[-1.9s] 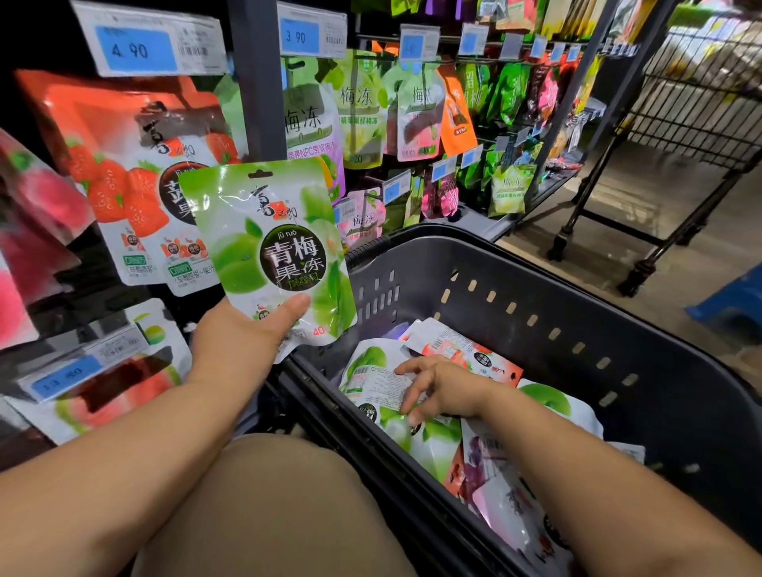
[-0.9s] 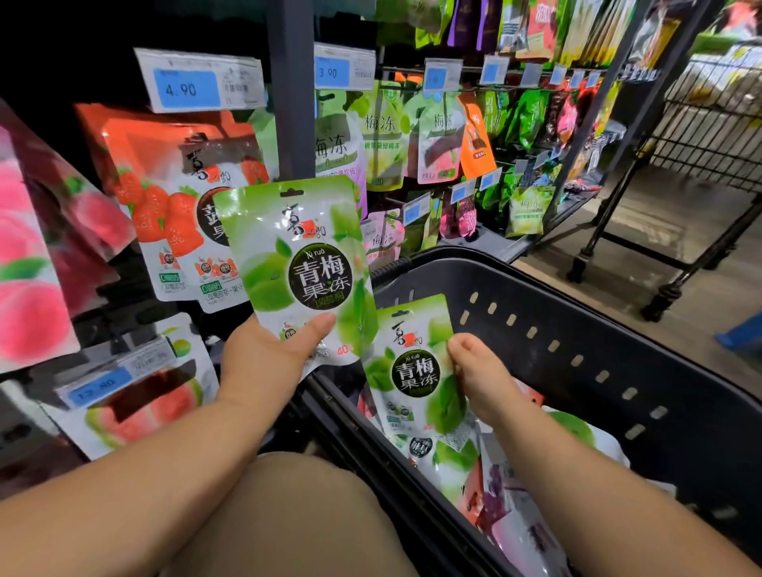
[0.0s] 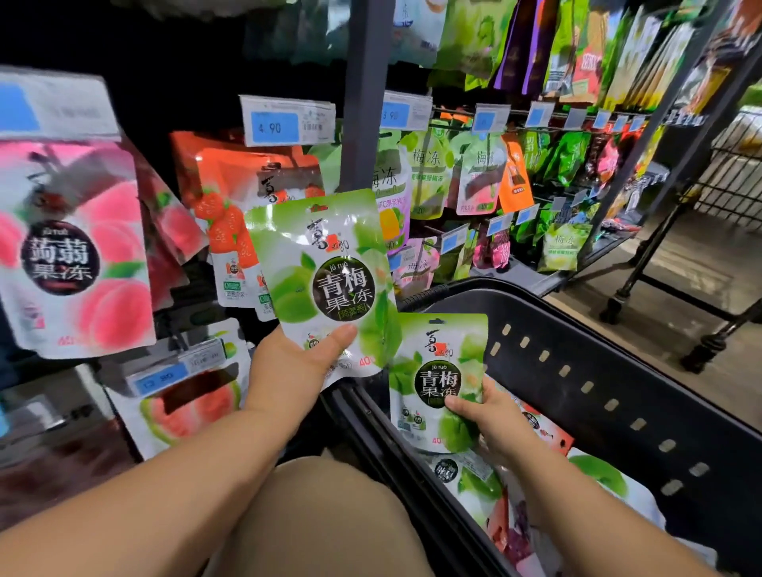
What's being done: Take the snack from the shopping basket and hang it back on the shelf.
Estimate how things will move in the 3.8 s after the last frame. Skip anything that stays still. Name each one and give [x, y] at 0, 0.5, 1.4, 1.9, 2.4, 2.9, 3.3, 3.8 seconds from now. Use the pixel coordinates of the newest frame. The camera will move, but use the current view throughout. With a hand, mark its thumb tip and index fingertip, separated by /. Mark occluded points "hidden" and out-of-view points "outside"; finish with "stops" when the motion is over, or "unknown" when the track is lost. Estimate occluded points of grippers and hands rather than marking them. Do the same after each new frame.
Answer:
green plum jelly pouch: [327, 285] [295, 267] outside outside outside outside outside outside
green plum jelly pouch: [437, 381] [435, 267] [126, 108] [121, 13] outside outside outside outside
left hand: [350, 326]/[336, 310] [313, 313]/[295, 302] [11, 159]/outside outside outside outside outside outside
right hand: [438, 406]/[445, 384] [448, 299]/[438, 270] [134, 125]/[163, 105] [103, 137]/[171, 52] outside outside outside outside

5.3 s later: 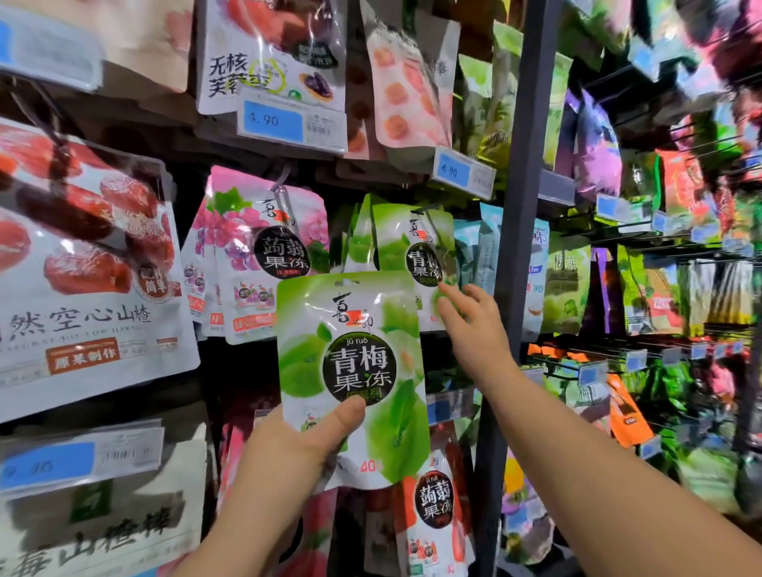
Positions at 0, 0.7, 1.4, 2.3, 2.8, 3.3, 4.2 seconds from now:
green plum jelly pouch: [354, 375] [446, 265] [443, 253] [416, 260] [407, 263] [409, 260] [419, 265]
left hand: [359, 403]/[345, 431] [439, 269]/[440, 281] [431, 249]/[400, 271] [407, 268]/[393, 236] [389, 267]/[382, 241] [390, 275]/[370, 245] [489, 385]/[451, 359]
right hand: [439, 297]/[434, 285] [460, 291]/[492, 240] [460, 276]/[467, 243] [427, 279]/[436, 259] [420, 278]/[408, 278] [423, 283]/[417, 274] [502, 385]/[485, 366]

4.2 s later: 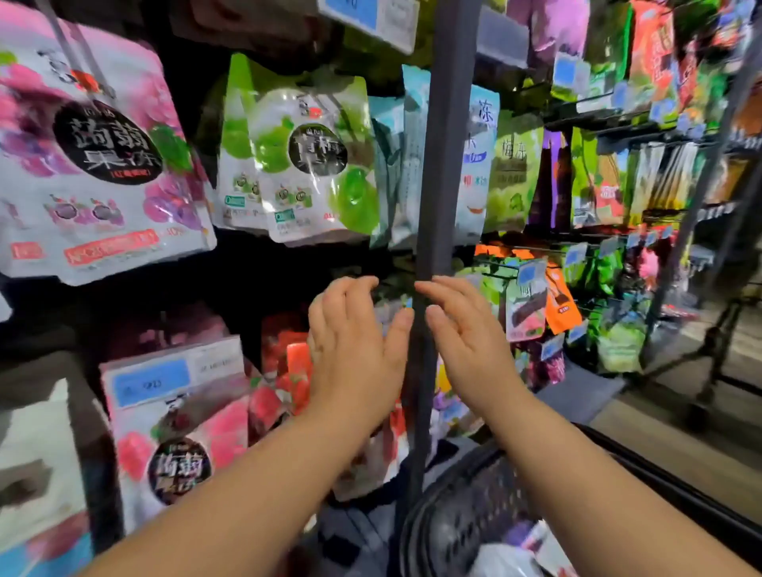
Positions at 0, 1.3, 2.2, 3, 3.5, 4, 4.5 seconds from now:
green plum jelly pouch: hidden outside [588, 562] [557, 545] [513, 497] [493, 474] [494, 477]
left hand: [407, 310]/[372, 280] outside/[525, 576] outside outside [527, 552]/[488, 542] [515, 538]/[485, 542] [509, 536]/[480, 538]
right hand: [428, 305]/[412, 285] outside [636, 541]/[631, 553] [625, 523]/[603, 525] outside outside [658, 553]/[659, 550]

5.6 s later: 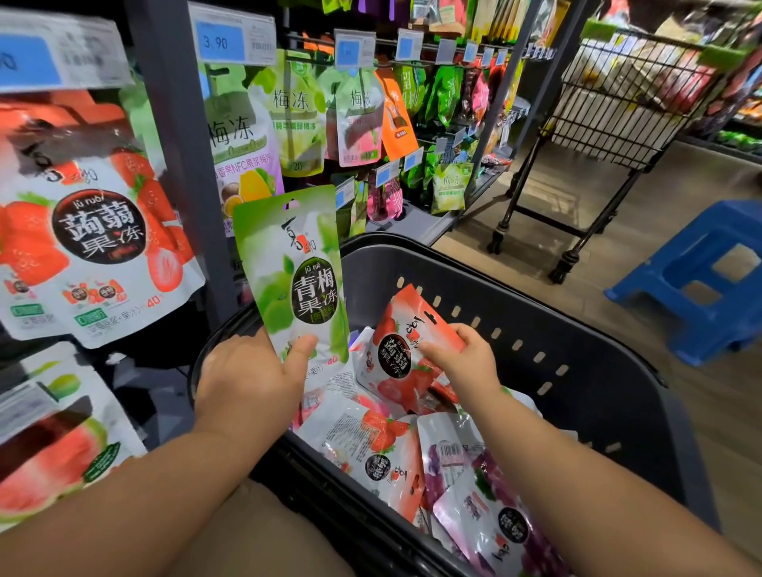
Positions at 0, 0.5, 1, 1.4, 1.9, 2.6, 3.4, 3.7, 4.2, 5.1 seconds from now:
green plum jelly pouch: [294, 281] [298, 281] [275, 275] [191, 254] outside outside outside outside outside outside
red strawberry jelly pouch: [405, 350] [406, 347] [418, 293] [350, 260] [150, 274] [115, 252] [96, 234] [89, 235] [54, 224] [45, 208]
left hand: [306, 326]/[284, 351] [306, 326]/[287, 350] [291, 321]/[286, 318] [236, 299]/[247, 281] [88, 309]/[73, 284] outside outside outside outside outside
right hand: [417, 347]/[431, 334] [392, 373]/[404, 376] [433, 300]/[428, 301] [381, 258]/[384, 279] [195, 247]/[177, 259] [146, 298]/[158, 246] [125, 259]/[137, 229] [118, 271]/[144, 194] [20, 297]/[7, 211] [11, 268]/[4, 195]

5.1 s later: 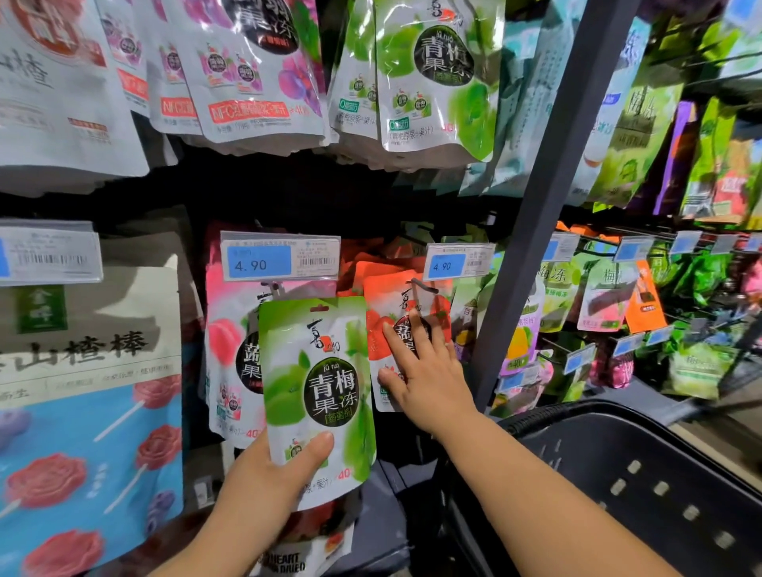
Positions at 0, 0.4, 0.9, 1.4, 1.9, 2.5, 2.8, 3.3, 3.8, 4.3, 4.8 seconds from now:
green plum jelly pouch: [318, 396] [342, 394] [369, 365] [475, 190] [508, 49] [486, 31] [456, 43] [460, 43] [461, 44] hidden hidden
red strawberry jelly pouch: [407, 333] [420, 336] [433, 352] stops
left hand: [327, 431]/[320, 418] [352, 431]/[348, 417] [397, 414]/[394, 375] [488, 257]/[466, 245] [504, 87]/[491, 100] [482, 59]/[468, 71] [460, 49]/[399, 66] [433, 94]/[407, 125] [492, 247]/[470, 283] [564, 526]/[532, 510] [558, 523]/[526, 522]
right hand: [386, 367]/[388, 320] [419, 372]/[414, 334] [398, 394]/[424, 311] [480, 248]/[537, 165] [507, 107]/[554, 45] [495, 76]/[524, 32] [469, 68]/[490, 44] [466, 106]/[498, 56] [529, 219]/[534, 187] outside outside

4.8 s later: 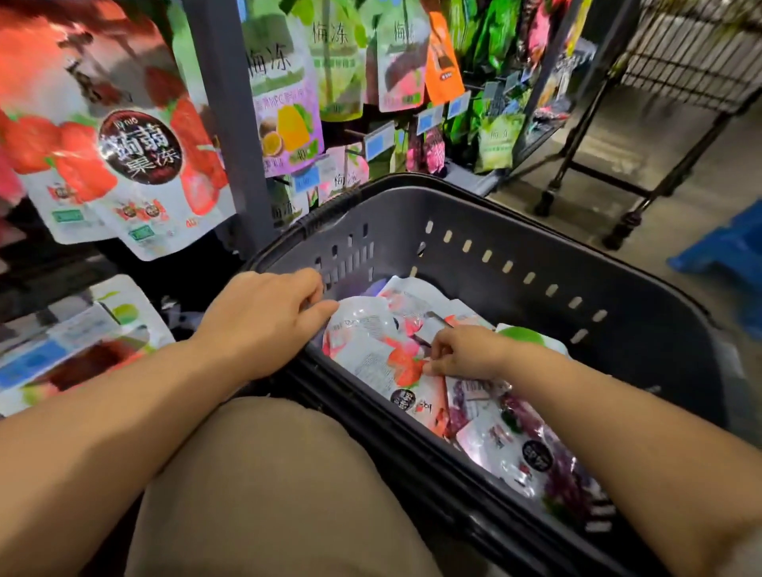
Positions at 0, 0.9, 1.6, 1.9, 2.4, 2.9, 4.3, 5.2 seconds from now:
red strawberry jelly pouch: [395, 378] [392, 326] [425, 307] [415, 304] [402, 239] [324, 217] [325, 224] [329, 224]
red strawberry jelly pouch: hidden [454, 329] [454, 329] [454, 329] [454, 329] [452, 328] [442, 309] [453, 307]
left hand: [335, 290]/[309, 301] [335, 302]/[307, 309] [336, 302]/[307, 306] [337, 306]/[308, 305] [409, 325]/[407, 288] [343, 259]/[321, 275] [336, 260]/[322, 277] [336, 260]/[319, 276]
right hand: [421, 369]/[436, 361] [431, 302]/[423, 294] [437, 278]/[442, 275] [435, 290]/[435, 284] [438, 221]/[432, 203] [456, 329]/[471, 316] [467, 324]/[475, 295] [457, 274]/[453, 252]

